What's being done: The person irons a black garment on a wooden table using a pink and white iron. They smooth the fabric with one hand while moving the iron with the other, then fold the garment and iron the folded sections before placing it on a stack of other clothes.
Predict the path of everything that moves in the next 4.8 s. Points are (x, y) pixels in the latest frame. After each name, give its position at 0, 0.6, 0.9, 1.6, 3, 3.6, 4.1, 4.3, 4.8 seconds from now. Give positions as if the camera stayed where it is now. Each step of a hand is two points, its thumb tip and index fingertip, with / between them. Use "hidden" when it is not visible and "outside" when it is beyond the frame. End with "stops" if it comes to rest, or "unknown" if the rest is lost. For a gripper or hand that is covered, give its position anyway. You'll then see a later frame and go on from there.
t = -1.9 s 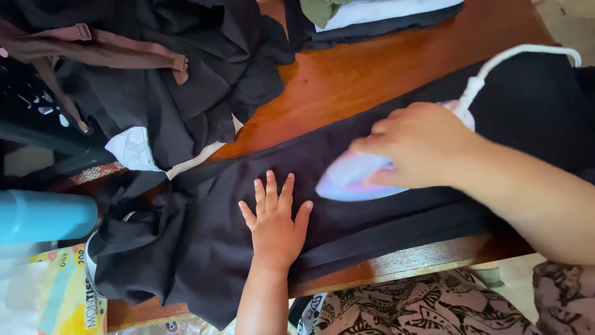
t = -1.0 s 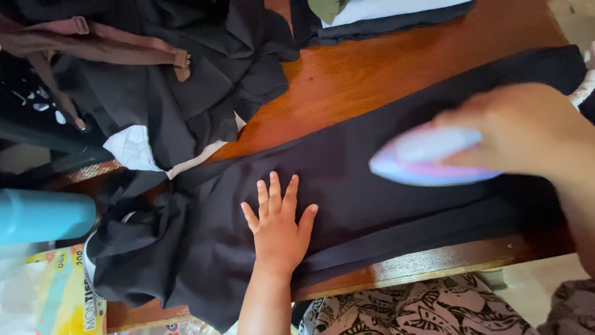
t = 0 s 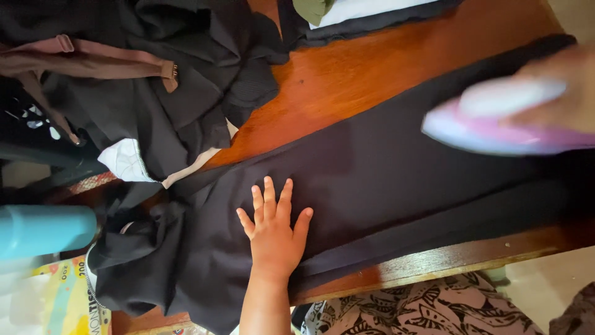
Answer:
pink and white iron: (511, 119) (434, 156) (393, 165) (414, 165) (460, 140) (396, 159) (389, 175) (408, 160) (471, 125)
left hand: (308, 211)/(288, 182) (309, 210)/(288, 182) (308, 209)/(288, 181) (300, 207)/(283, 183) (299, 208)/(280, 183) (299, 207)/(281, 182) (300, 206)/(281, 183) (300, 207)/(282, 183) (301, 206)/(275, 180)
right hand: (517, 121)/(512, 91) (424, 187)/(408, 162) (370, 181)/(377, 150) (396, 181)/(399, 150) (447, 152)/(447, 118) (373, 182)/(371, 150) (366, 201)/(374, 177) (385, 168)/(393, 142) (450, 113)/(474, 86)

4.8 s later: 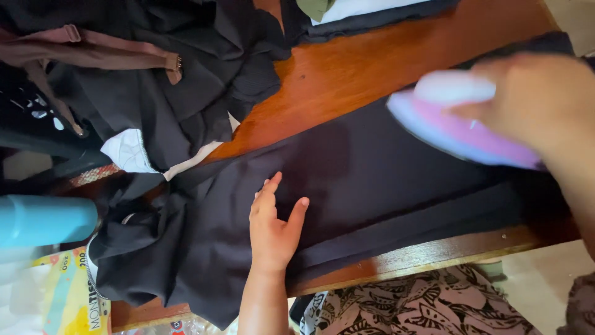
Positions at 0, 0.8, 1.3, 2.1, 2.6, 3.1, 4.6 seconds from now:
pink and white iron: (474, 123) (409, 136) (424, 147) (404, 147) (413, 139) (475, 127) (390, 164)
left hand: (303, 202)/(278, 176) (308, 204)/(293, 181) (280, 150)/(265, 136) (269, 142)/(268, 146) (270, 142)/(268, 145) (270, 144)/(268, 147) (275, 145)/(272, 148)
right hand: (453, 111)/(477, 85) (387, 144)/(394, 122) (405, 157)/(412, 134) (387, 160)/(389, 139) (386, 147)/(400, 125) (467, 130)/(470, 100) (362, 186)/(368, 156)

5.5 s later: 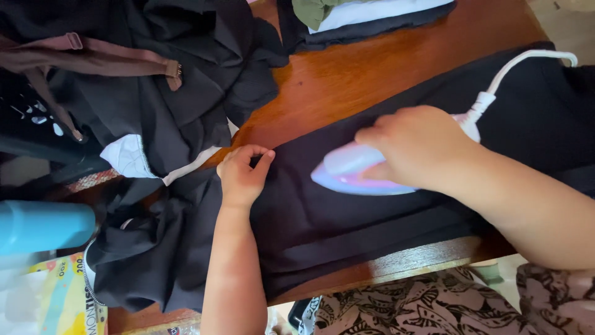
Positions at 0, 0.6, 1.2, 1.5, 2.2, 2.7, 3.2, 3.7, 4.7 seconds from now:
pink and white iron: (390, 161) (478, 124) (423, 172) (457, 155) (453, 164) (399, 169) (412, 27) (404, 33) (412, 39)
black trousers: (340, 201) (340, 201) (340, 201) (340, 201) (340, 201) (340, 201) (340, 201) (340, 201) (334, 211)
left hand: (273, 151)/(267, 153) (269, 156)/(268, 158) (274, 170)/(256, 182) (262, 182)/(250, 183) (266, 176)/(247, 190) (269, 173)/(257, 176) (270, 175)/(257, 184) (270, 175)/(255, 186) (270, 177)/(260, 175)
right hand: (363, 178)/(376, 151) (457, 116)/(481, 88) (394, 207)/(396, 176) (429, 162)/(440, 138) (435, 202)/(411, 178) (366, 189)/(374, 159) (422, 6)/outside (425, 18)/(441, 3) (369, 110)/(375, 106)

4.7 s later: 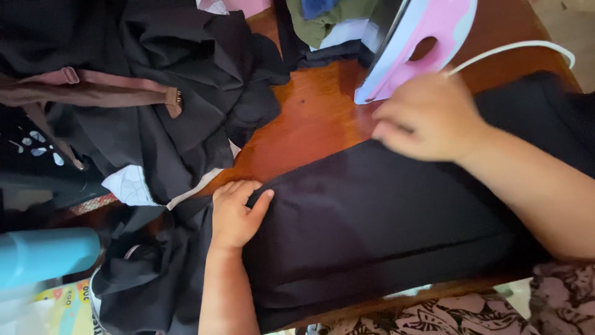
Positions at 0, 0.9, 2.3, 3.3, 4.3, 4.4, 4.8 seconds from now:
black trousers: (339, 228) (359, 221) (360, 199) (403, 180) (408, 170) (407, 169) (388, 172)
left hand: (272, 191)/(263, 190) (266, 196)/(247, 190) (231, 195)/(225, 191) (245, 213)/(229, 189) (268, 232)/(240, 224) (265, 226)/(233, 217) (219, 248)/(174, 221)
right hand: (374, 126)/(380, 121) (489, 136)/(497, 113) unknown

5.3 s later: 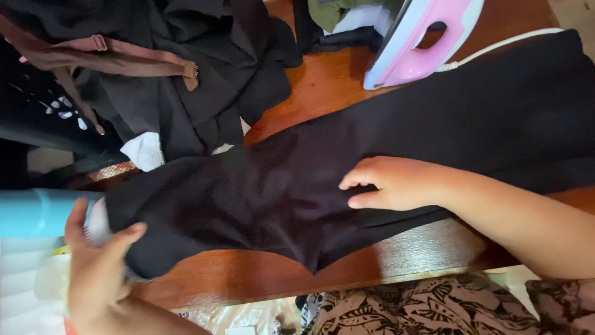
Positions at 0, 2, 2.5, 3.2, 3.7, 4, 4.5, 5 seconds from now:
pink and white iron: (423, 39) (413, 35) (372, 136) (363, 148) (379, 166) (387, 159) (407, 172) (384, 148)
black trousers: (363, 158) (423, 178) (423, 178) (423, 178) (434, 194) (439, 200) (434, 156) (433, 180)
left hand: (142, 225)/(88, 199) (363, 243)/(358, 210) (350, 243)/(364, 223) (350, 261)/(358, 250) (303, 164)/(305, 145) (310, 161)/(302, 149) (292, 135)/(286, 121) (301, 147)/(305, 125)
right hand: (351, 201)/(341, 188) (421, 19)/(432, 7) (348, 152)/(336, 123) (350, 163)/(343, 145) (370, 189)/(354, 171) (376, 190)/(356, 167) (386, 200)/(368, 177) (363, 157)/(367, 125)

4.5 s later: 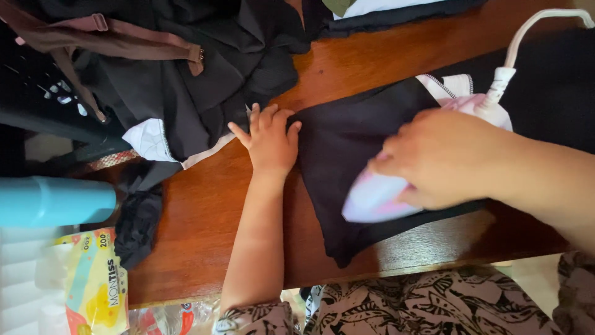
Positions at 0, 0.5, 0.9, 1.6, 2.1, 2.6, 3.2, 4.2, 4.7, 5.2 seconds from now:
pink and white iron: (418, 166) (394, 141) (400, 162) (388, 130) (386, 132) (384, 145) (388, 141) (390, 133) (384, 60) (388, 15)
black trousers: (446, 149) (441, 178) stops
left hand: (297, 127)/(292, 113) (307, 139)/(312, 117) (304, 138)/(312, 117) (302, 136)/(309, 115) (302, 135)/(308, 113) (302, 136)/(309, 115) (301, 137)/(309, 116) (302, 136)/(309, 115) (304, 138)/(310, 118) (308, 139)/(291, 114)
right hand: (396, 195)/(378, 171) (372, 150)/(376, 117) (388, 189)/(386, 153) (359, 135)/(385, 105) (356, 138)/(378, 109) (364, 161)/(376, 128) (365, 159)/(380, 131) (359, 141)/(389, 115) (380, 76)/(400, 33) outside

